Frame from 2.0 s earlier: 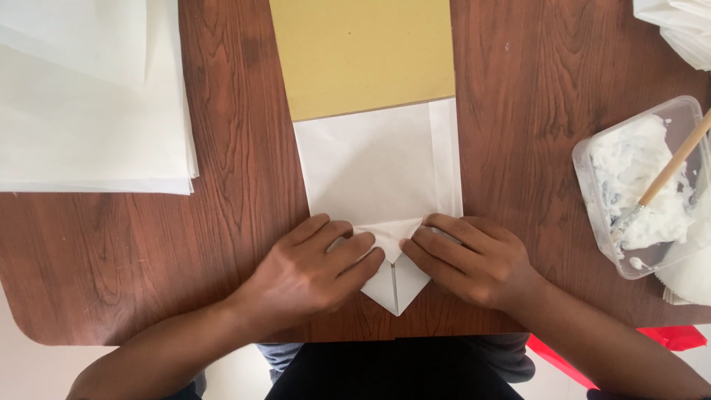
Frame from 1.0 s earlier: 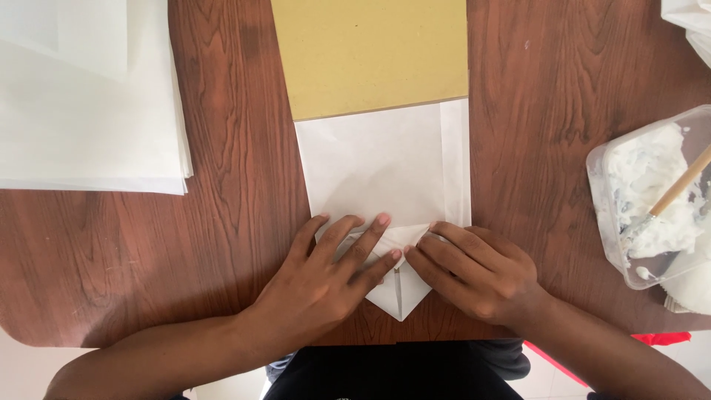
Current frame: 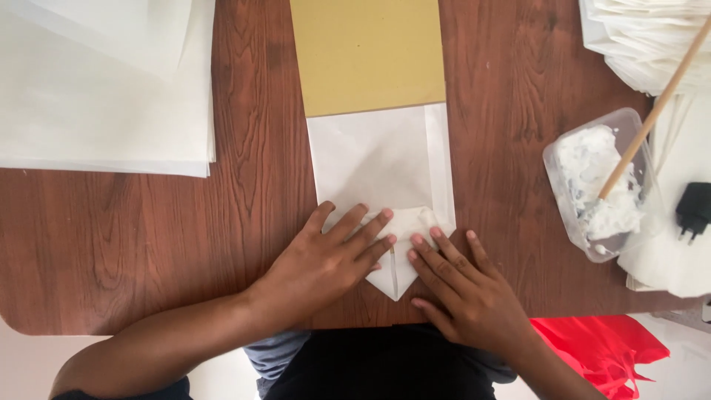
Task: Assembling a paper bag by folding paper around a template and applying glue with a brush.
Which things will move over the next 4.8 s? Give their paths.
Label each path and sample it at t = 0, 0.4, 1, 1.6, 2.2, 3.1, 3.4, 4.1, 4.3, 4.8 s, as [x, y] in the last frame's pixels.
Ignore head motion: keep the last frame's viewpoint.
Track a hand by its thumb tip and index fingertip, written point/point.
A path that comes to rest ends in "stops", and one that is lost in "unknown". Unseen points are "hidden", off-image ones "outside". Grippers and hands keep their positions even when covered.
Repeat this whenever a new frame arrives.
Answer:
white paper bag: [382, 187] [381, 189] [386, 195] [391, 201] [396, 206] [396, 203] [392, 200] [397, 195] stops
wooden glue brush: [651, 119] [651, 119] [651, 119] [651, 119] [651, 119] [651, 119] [651, 119] outside outside outside
left hand: [378, 259]/[393, 234] [376, 264]/[399, 236] [381, 270]/[398, 238] [387, 259]/[392, 239] [393, 271]/[401, 242] [393, 285]/[399, 239] [389, 271]/[401, 232] [375, 276]/[399, 238] [373, 273]/[399, 234] [380, 268]/[410, 225]
right hand: [412, 296]/[408, 253] [425, 301]/[426, 261] [415, 333]/[410, 284] [409, 300]/[405, 255] [418, 289]/[415, 253] [491, 293]/[489, 274] [679, 124]/[690, 128] outside outside outside

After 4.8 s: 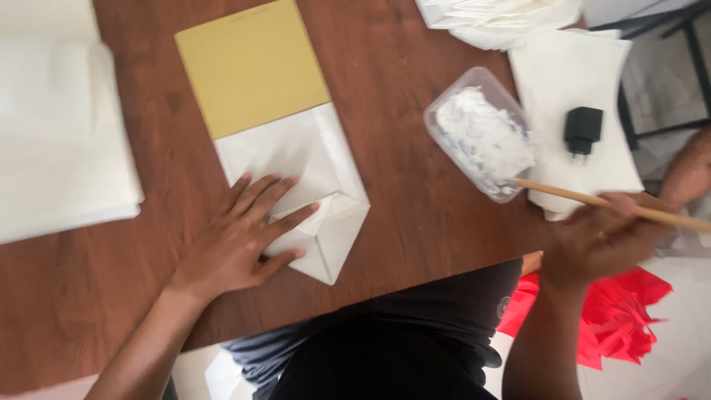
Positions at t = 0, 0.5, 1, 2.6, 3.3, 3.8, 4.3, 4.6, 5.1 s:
white paper bag: [300, 187] [296, 180] [286, 178] [295, 181] [298, 174] stops
wooden glue brush: [622, 207] [462, 305] [416, 300] [425, 299] [426, 300] [428, 309] [435, 307] [474, 256] [473, 249]
left hand: [303, 251]/[315, 206] [301, 262]/[315, 190] [295, 244]/[310, 188] [300, 243]/[318, 199] [308, 246]/[327, 215] [308, 247]/[326, 217] [309, 245]/[330, 222] stops
right hand: [638, 209]/[617, 205] [480, 320]/[466, 295] [437, 311]/[438, 303] [457, 318]/[460, 306] [442, 314]/[445, 302] [445, 317]/[445, 309] [462, 313]/[454, 314] [475, 254]/[473, 255] [482, 237]/[481, 247]

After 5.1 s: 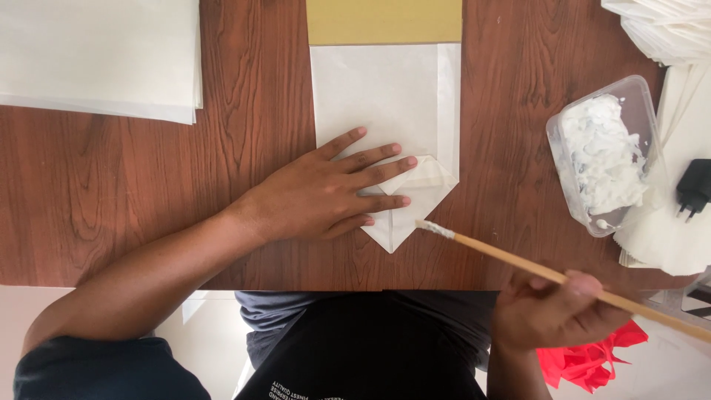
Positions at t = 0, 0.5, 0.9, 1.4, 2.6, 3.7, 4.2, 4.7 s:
white paper bag: [387, 131] [385, 131] [385, 132] [386, 131] [386, 132] [388, 133] [387, 133] [402, 132]
wooden glue brush: [572, 283] [565, 295] [479, 332] [509, 327] [486, 327] [485, 327] [517, 328] outside
left hand: [376, 218]/[408, 200] [370, 211]/[407, 201] [362, 208]/[406, 201] [358, 204]/[407, 201] [366, 205]/[408, 200] [357, 194]/[406, 185] [356, 191]/[403, 178] [366, 195]/[386, 190]
right hand: [592, 276]/[579, 283] [580, 281]/[592, 299] [520, 363]/[513, 348] [533, 358]/[533, 342] [507, 349]/[505, 336] [487, 323]/[477, 307] [504, 314]/[498, 302] outside

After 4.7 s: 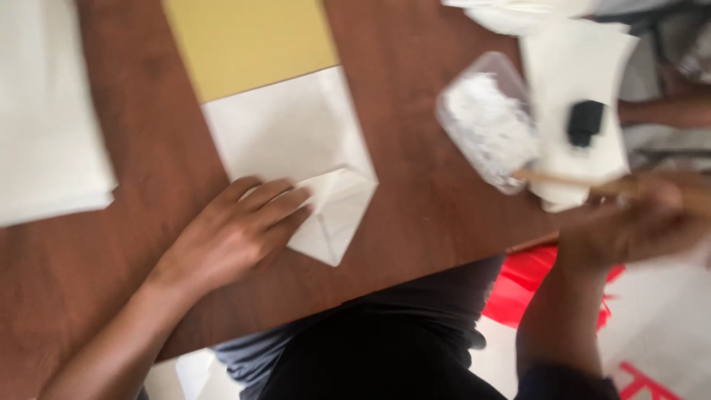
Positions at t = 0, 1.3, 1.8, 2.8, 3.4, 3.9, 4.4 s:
wooden glue brush: [617, 189] [490, 66] stops
left hand: [288, 220]/[305, 210] [298, 227]/[310, 206] [301, 225]/[313, 206] [287, 228]/[308, 213] [279, 234]/[308, 214] [302, 263]/[308, 220] [303, 252]/[306, 218]
right hand: [662, 194]/[632, 196] [347, 265]/[348, 269] [338, 262]/[329, 265] [340, 265]/[348, 264] [336, 268]/[344, 268] [342, 246]/[348, 240] [339, 262]/[336, 249]

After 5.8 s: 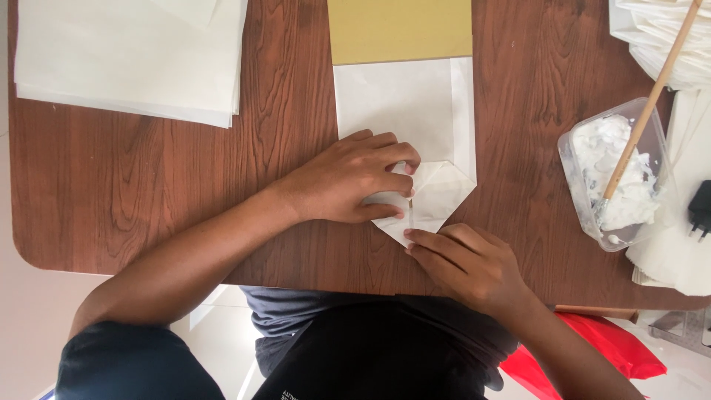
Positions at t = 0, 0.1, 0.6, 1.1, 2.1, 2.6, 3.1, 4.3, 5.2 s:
white paper bag: [407, 136] [407, 136] [404, 136] [403, 129] [401, 124] [401, 122] [403, 124] [403, 134] [405, 145]
left hand: [400, 212]/[403, 197] [399, 211]/[403, 197] [393, 197]/[398, 197] [383, 194]/[391, 188] [384, 202]/[387, 185] [398, 199]/[391, 182] [400, 185]/[404, 158] [411, 222]/[406, 214] [403, 268]/[404, 217]
right hand: [414, 243]/[412, 250] [416, 241]/[414, 247] [421, 214]/[416, 217] [424, 188]/[415, 189] [415, 175]/[415, 174] [411, 166]/[431, 141] [420, 175]/[419, 149] [426, 205]/[431, 210] [464, 190]/[481, 179]

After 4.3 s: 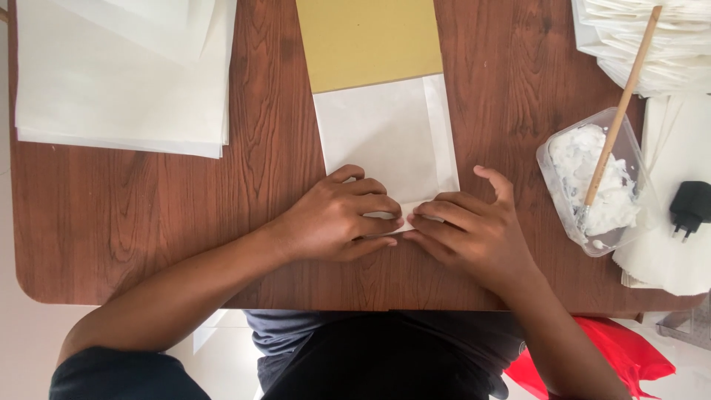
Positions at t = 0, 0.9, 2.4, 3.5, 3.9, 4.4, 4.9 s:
white paper bag: [387, 156] [389, 165] [476, 208] [570, 232] [649, 155] [505, 123] [486, 105]
yellow cardboard template: [374, 66] [375, 69] [584, 63] outside [356, 165] stops
left hand: [399, 239]/[394, 231] [395, 283]/[393, 233] [541, 30]/outside outside [346, 80]/[283, 7] [454, 255]/[439, 262] [417, 225]/[409, 230]
right hand: [412, 221]/[417, 226] [448, 205]/[464, 193] [444, 262]/[425, 279] [540, 317]/[517, 326] [553, 266]/[511, 268] [482, 239]/[462, 235] [469, 214]/[462, 198]

